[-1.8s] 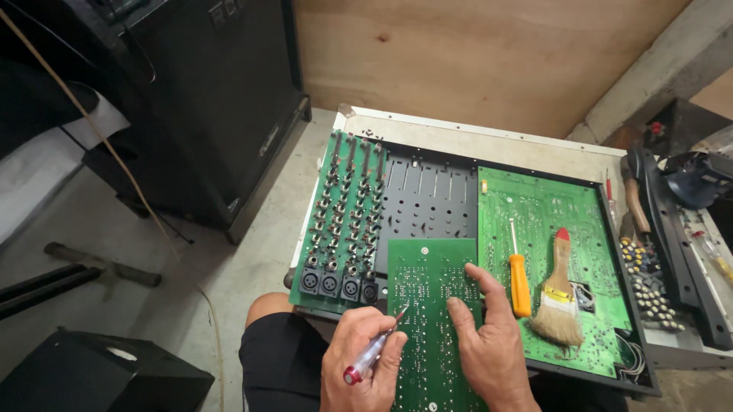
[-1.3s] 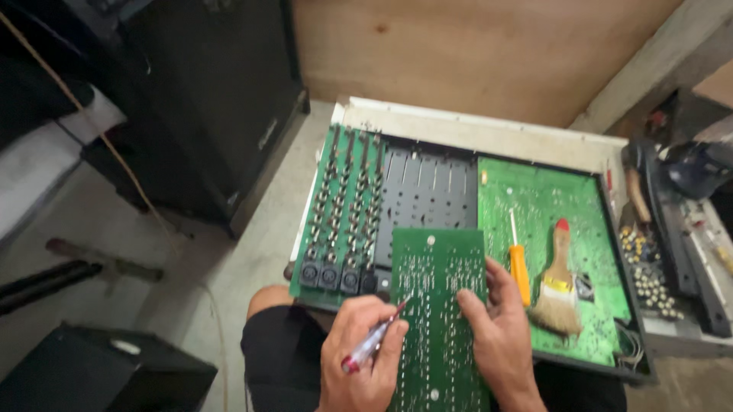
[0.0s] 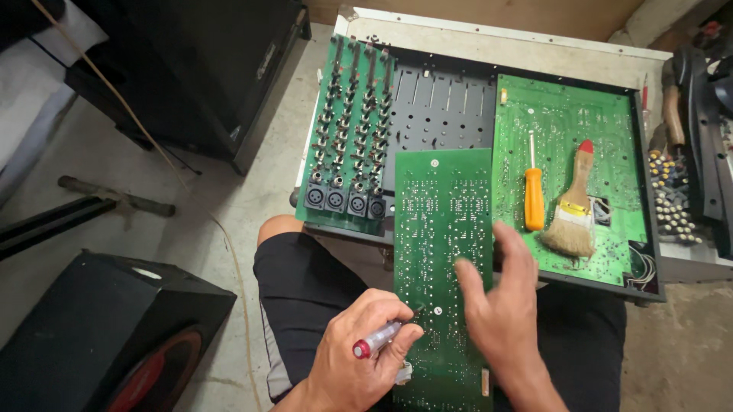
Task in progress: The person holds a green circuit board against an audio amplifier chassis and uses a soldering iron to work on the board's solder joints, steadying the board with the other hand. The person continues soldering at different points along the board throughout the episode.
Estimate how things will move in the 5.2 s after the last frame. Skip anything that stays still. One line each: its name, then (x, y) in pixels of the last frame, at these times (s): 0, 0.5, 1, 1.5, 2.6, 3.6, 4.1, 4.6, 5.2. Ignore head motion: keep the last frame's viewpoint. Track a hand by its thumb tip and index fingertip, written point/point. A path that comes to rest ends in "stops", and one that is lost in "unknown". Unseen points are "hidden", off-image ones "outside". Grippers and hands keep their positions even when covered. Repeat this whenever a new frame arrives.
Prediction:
clear tester screwdriver with red cap: (386, 334) (385, 304) (443, 295) (411, 294) (389, 324) (387, 324) (388, 329) (388, 333) (392, 352)
left hand: (419, 329)/(404, 313) (410, 279)/(393, 265) (461, 277)/(450, 261) (438, 278)/(423, 270) (417, 300)/(407, 285) (413, 300)/(400, 284) (416, 306)/(404, 291) (416, 319)/(404, 306) (415, 327)/(405, 311)
right hand: (462, 264)/(500, 224) (468, 301)/(493, 265) (465, 301)/(486, 268) stops

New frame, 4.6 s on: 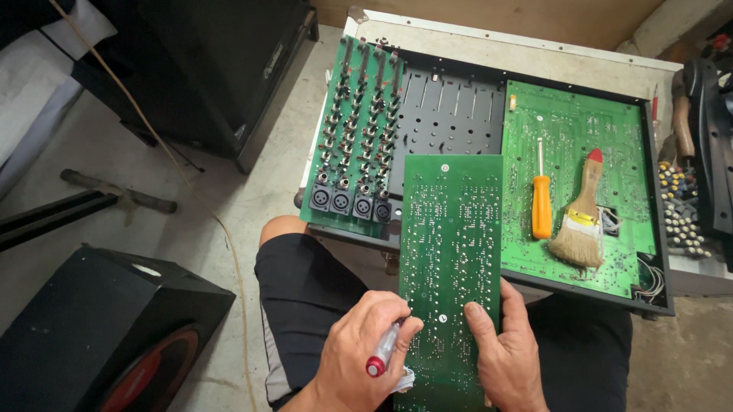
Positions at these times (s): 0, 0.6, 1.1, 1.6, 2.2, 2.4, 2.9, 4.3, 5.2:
clear tester screwdriver with red cap: (389, 339) (393, 358) (395, 352) (389, 350) (397, 351) (402, 350) (385, 344) (381, 335) (376, 331)
left hand: (418, 325)/(406, 311) (417, 334)/(407, 317) (414, 331)/(409, 311) (409, 328)/(407, 308) (415, 328)/(414, 309) (418, 331)/(417, 309) (409, 318)/(402, 299) (402, 314)/(401, 300) (406, 311)/(397, 297)

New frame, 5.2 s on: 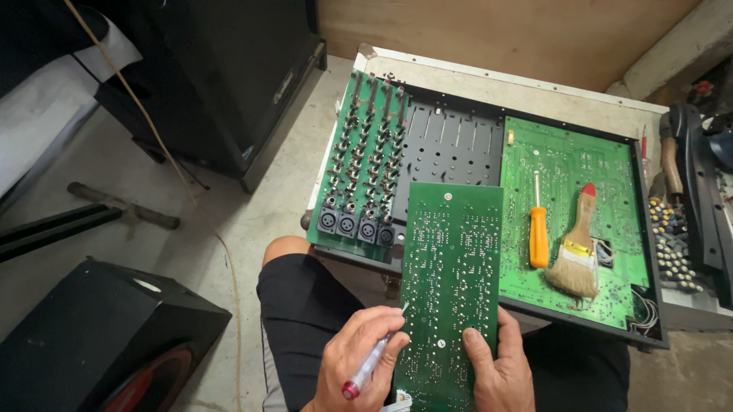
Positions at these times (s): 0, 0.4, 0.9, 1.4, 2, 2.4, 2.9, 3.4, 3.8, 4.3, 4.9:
clear tester screwdriver with red cap: (376, 355) (380, 361) (368, 334) (380, 364) (376, 359) (368, 352) (359, 332) (381, 360) (351, 325) (382, 362) (346, 330)
left hand: (405, 336)/(397, 321) (406, 337)/(402, 323) (391, 319)/(387, 307) (403, 345)/(397, 331) (399, 339)/(397, 327) (397, 335)/(393, 324) (393, 323)/(389, 313) (393, 352)/(399, 330) (387, 316)/(388, 308) (395, 354)/(401, 328) (381, 318)/(381, 311)

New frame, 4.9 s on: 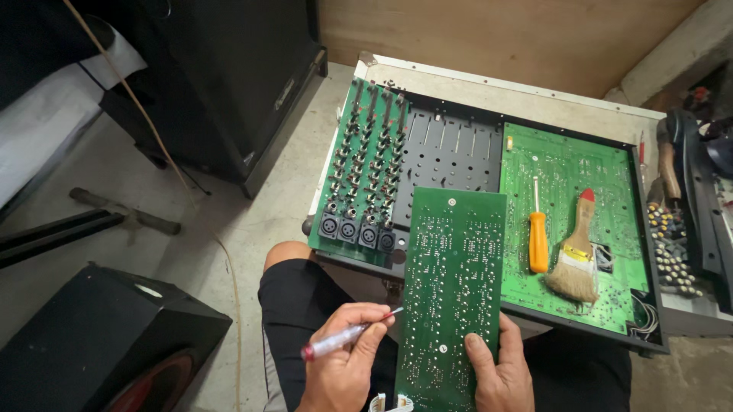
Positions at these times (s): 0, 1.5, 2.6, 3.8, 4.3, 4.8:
clear tester screwdriver with red cap: (347, 335) (388, 371) (348, 332) (349, 341) (344, 322) (346, 342)
left hand: (382, 324)/(382, 317) (409, 353)/(403, 343) (380, 326)/(388, 316) (382, 334)/(385, 327) (375, 321)/(383, 312) (381, 339)/(384, 333)

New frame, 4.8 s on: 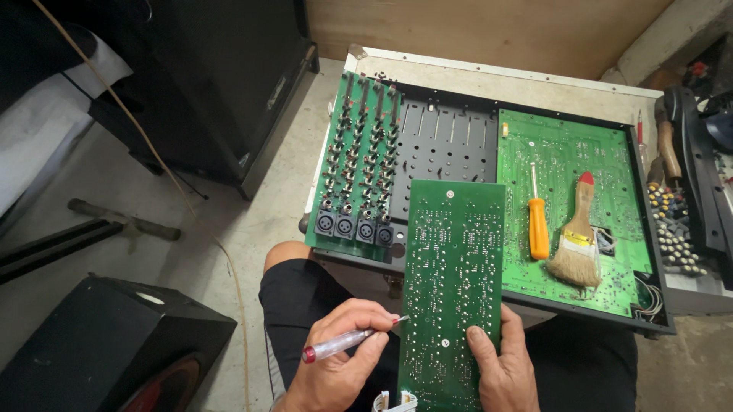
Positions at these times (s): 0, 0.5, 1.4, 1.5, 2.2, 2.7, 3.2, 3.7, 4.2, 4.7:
clear tester screwdriver with red cap: (349, 339) (363, 358) (392, 363) (379, 358) (399, 382) (402, 383) (394, 370) (403, 374) (400, 380) (402, 380)
left hand: (384, 334)/(387, 329) (402, 349)/(395, 332) (407, 345)/(407, 338) (408, 328)/(396, 317) (422, 365)/(412, 349) (421, 366)/(413, 351) (412, 352)/(407, 336) (411, 367)/(414, 349) stops

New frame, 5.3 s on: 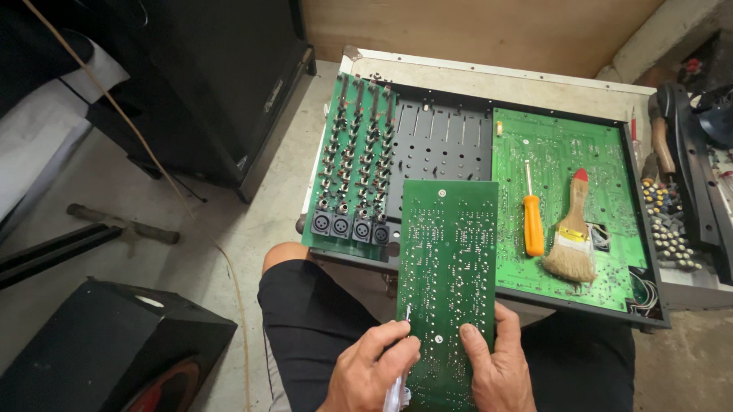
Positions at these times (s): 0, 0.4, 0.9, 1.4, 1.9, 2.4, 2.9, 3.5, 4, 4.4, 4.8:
clear tester screwdriver with red cap: (399, 371) (395, 370) (395, 371) (392, 366) (390, 374) (391, 374) (371, 368) (392, 372) (392, 371) (384, 367) (358, 346)
left hand: (410, 361)/(413, 342) (417, 353)/(410, 340) (420, 352)/(410, 339) (416, 347)/(406, 335) (410, 364)/(406, 344) (403, 367)/(407, 348) (408, 354)/(398, 338) (405, 363)/(408, 345) (404, 361)/(406, 345) (404, 352)/(402, 341) (391, 338)/(390, 326)

